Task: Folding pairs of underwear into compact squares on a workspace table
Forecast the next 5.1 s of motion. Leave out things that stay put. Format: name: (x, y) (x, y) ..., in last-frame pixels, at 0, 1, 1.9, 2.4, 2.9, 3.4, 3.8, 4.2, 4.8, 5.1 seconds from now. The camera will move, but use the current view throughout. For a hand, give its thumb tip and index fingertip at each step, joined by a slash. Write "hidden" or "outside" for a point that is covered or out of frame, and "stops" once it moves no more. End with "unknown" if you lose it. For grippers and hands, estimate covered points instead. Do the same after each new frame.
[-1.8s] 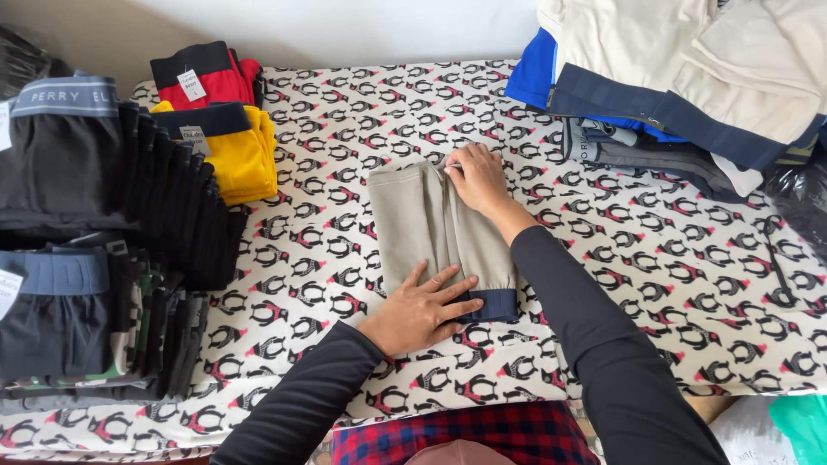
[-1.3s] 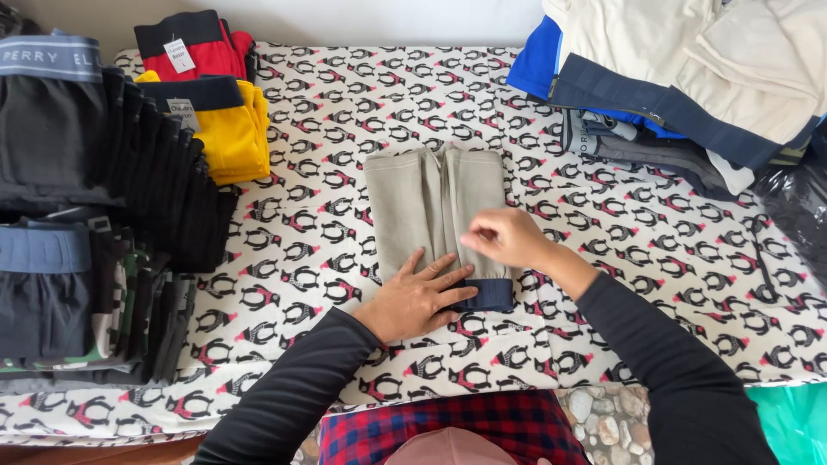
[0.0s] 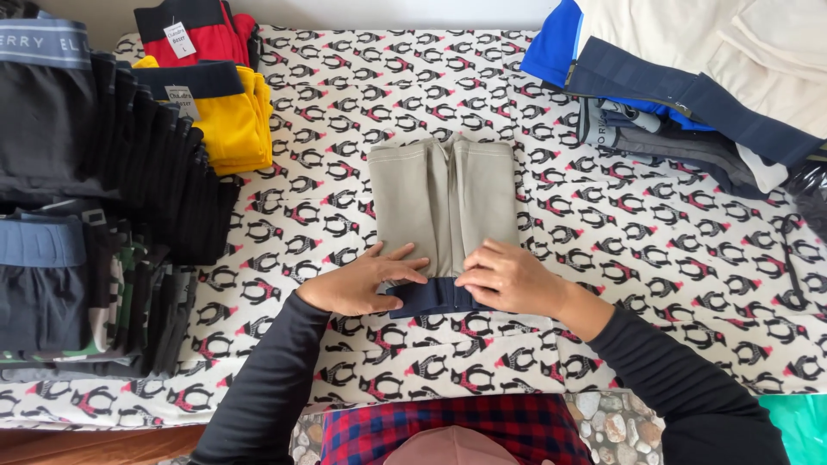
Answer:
khaki boxer briefs with navy waistband: (443, 225) (447, 226) (449, 227) (449, 227) (448, 226) (442, 233) (442, 228) (441, 261) (441, 228) (441, 221)
left hand: (402, 305)/(427, 284) (417, 229)/(412, 190) (385, 160)/(378, 160) (386, 159)/(375, 159) (433, 247)/(436, 213) (373, 316)/(421, 286) (387, 300)/(422, 282) (400, 322)/(411, 325) (396, 203)/(399, 202) (391, 200)/(387, 206)
right hand: (464, 285)/(461, 285) (435, 307)/(426, 300) (434, 310)/(428, 301) (435, 310)/(425, 302) (435, 312)/(424, 299) (524, 324)/(505, 289) (515, 297)/(495, 285) (512, 329)/(498, 323) (503, 207)/(496, 203) (492, 198)/(498, 203)

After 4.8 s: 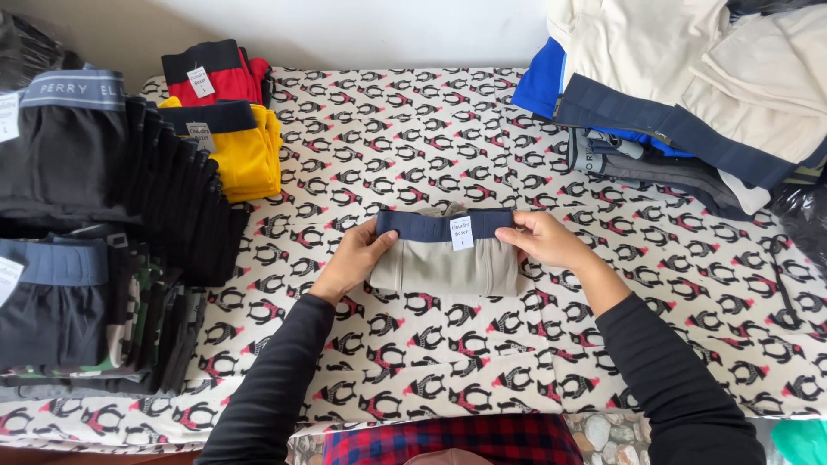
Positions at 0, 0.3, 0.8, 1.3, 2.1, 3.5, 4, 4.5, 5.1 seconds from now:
left hand: (400, 230)/(404, 229) (396, 227)/(392, 233) (391, 226)/(381, 236) (380, 233)/(381, 234) (382, 221)/(383, 227) (384, 225)/(382, 223) (453, 259)/(441, 225) (454, 261)/(442, 225) (451, 263)/(449, 230)
right hand: (504, 233)/(497, 229) (493, 224)/(500, 229) (493, 215)/(505, 200) (504, 226)/(489, 204) (502, 213)/(504, 210) (498, 209)/(504, 191) (453, 252)/(454, 217) (459, 224)/(451, 217) (492, 212)/(488, 193)

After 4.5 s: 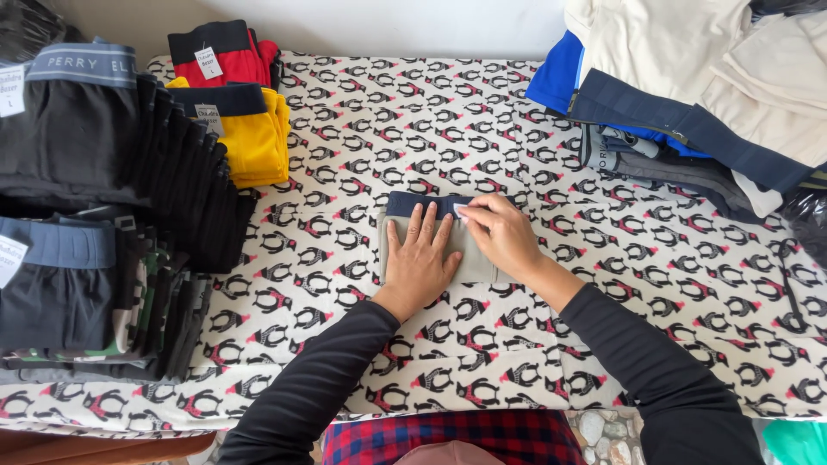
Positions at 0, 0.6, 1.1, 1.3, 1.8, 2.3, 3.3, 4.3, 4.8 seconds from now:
khaki boxer briefs with navy waistband: (452, 239) (455, 241) (456, 239) (455, 240) (453, 242) (434, 244) (437, 245) (452, 241) (453, 242)
left hand: (460, 255)/(449, 218) (458, 257)/(456, 223) (463, 251)/(456, 220) (463, 252)/(455, 220) (461, 254)/(453, 221) (409, 206)/(403, 192) (402, 213)/(399, 194) (461, 253)/(457, 215) (463, 255)/(459, 216)
right hand: (467, 218)/(459, 211) (500, 206)/(497, 187) (496, 201)/(494, 196) (494, 203)/(489, 194) (465, 232)/(456, 205) (458, 238)/(461, 205) (458, 239)/(461, 205) (495, 208)/(495, 196) (496, 205)/(495, 189)

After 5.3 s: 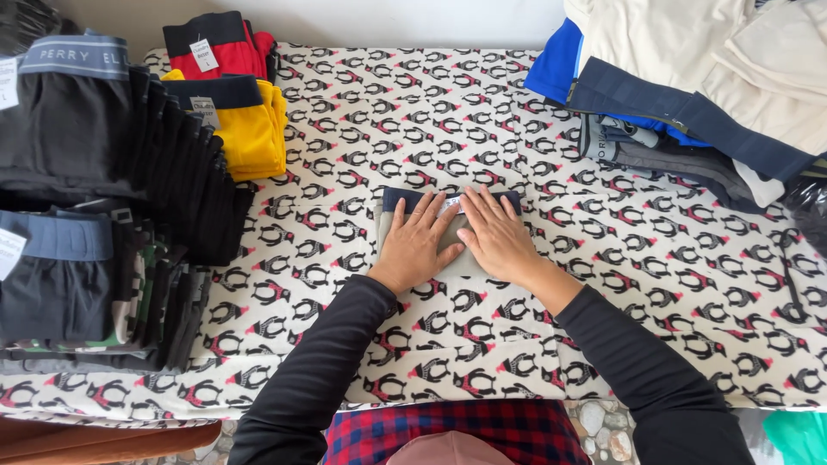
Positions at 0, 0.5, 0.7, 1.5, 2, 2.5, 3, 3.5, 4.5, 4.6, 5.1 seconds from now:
left hand: (464, 249)/(455, 207) (446, 232)/(441, 202) (445, 231)/(435, 200) (454, 237)/(443, 210) (451, 238)/(436, 203) (452, 239)/(446, 208) (451, 238)/(452, 207) (458, 244)/(458, 211) stops
right hand: (458, 230)/(461, 201) (461, 230)/(465, 198) (463, 224)/(462, 196) (465, 208)/(455, 186) (465, 203)/(462, 203) (465, 211)/(459, 208) (464, 227)/(462, 223) (470, 228)/(467, 198) (504, 200)/(516, 195) (502, 201)/(515, 200) (491, 206)/(487, 187)

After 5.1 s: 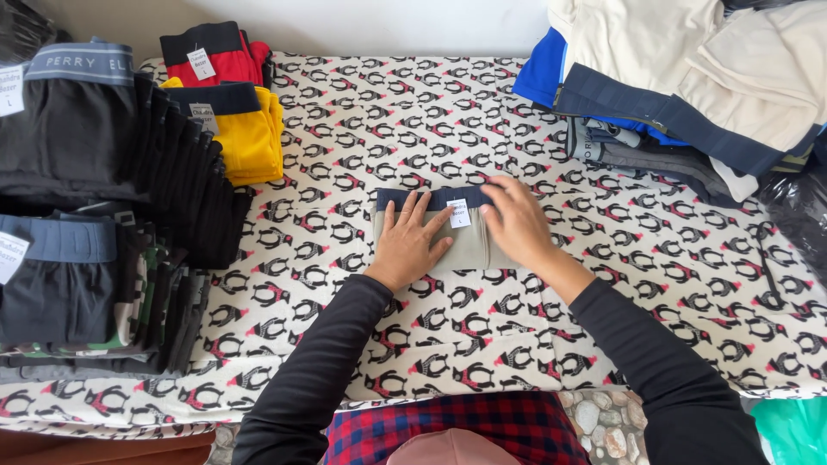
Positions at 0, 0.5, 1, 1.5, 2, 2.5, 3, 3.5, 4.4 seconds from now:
khaki boxer briefs with navy waistband: (447, 230) (444, 232) (442, 232) (441, 232) (442, 231) (441, 233) (440, 230) (438, 230) (362, 213)
left hand: (451, 240)/(452, 208) (448, 235)/(429, 201) (381, 217)/(381, 204) (382, 214)/(370, 213) (382, 221)/(369, 215) (381, 227)/(366, 227) (374, 233)/(367, 217) (370, 240)/(387, 230) (286, 221)/(307, 200)
right hand: (484, 206)/(480, 187) (465, 229)/(472, 196) (494, 217)/(492, 196) (492, 207)/(501, 201) (492, 214)/(510, 215) (494, 232)/(508, 203) (503, 242)/(488, 222) (499, 248)/(489, 214) (432, 245)/(427, 196)

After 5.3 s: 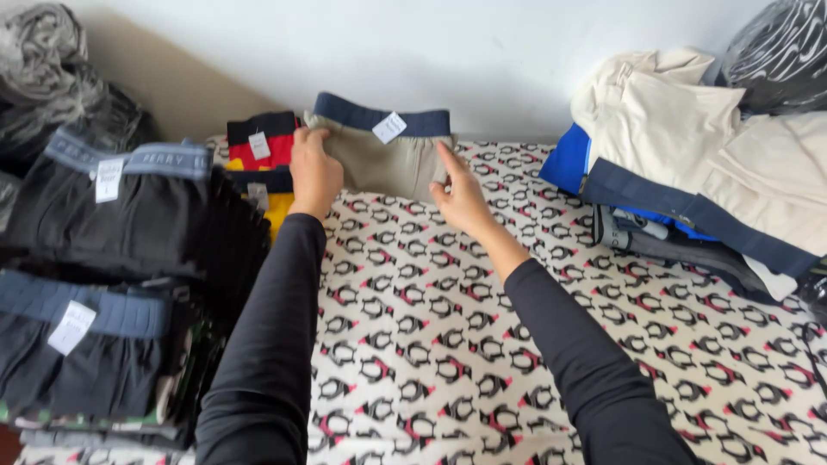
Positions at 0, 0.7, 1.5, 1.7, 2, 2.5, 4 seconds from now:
cream boxer briefs with navy waistband: (675, 152) (675, 152) (675, 152) (675, 152) (684, 158) (630, 214) (488, 291)
left hand: (319, 154)/(326, 135) (350, 180)/(338, 156) (447, 259)/(429, 236) (454, 273)/(437, 244) (453, 278)/(438, 252) (498, 283)/(483, 241) (394, 278)/(406, 276)
right hand: (433, 183)/(440, 139) (413, 182)/(414, 157) (543, 188)/(548, 165) (616, 201)/(632, 176) (637, 172)/(640, 186) (543, 248)/(543, 251) (658, 221)/(659, 222)

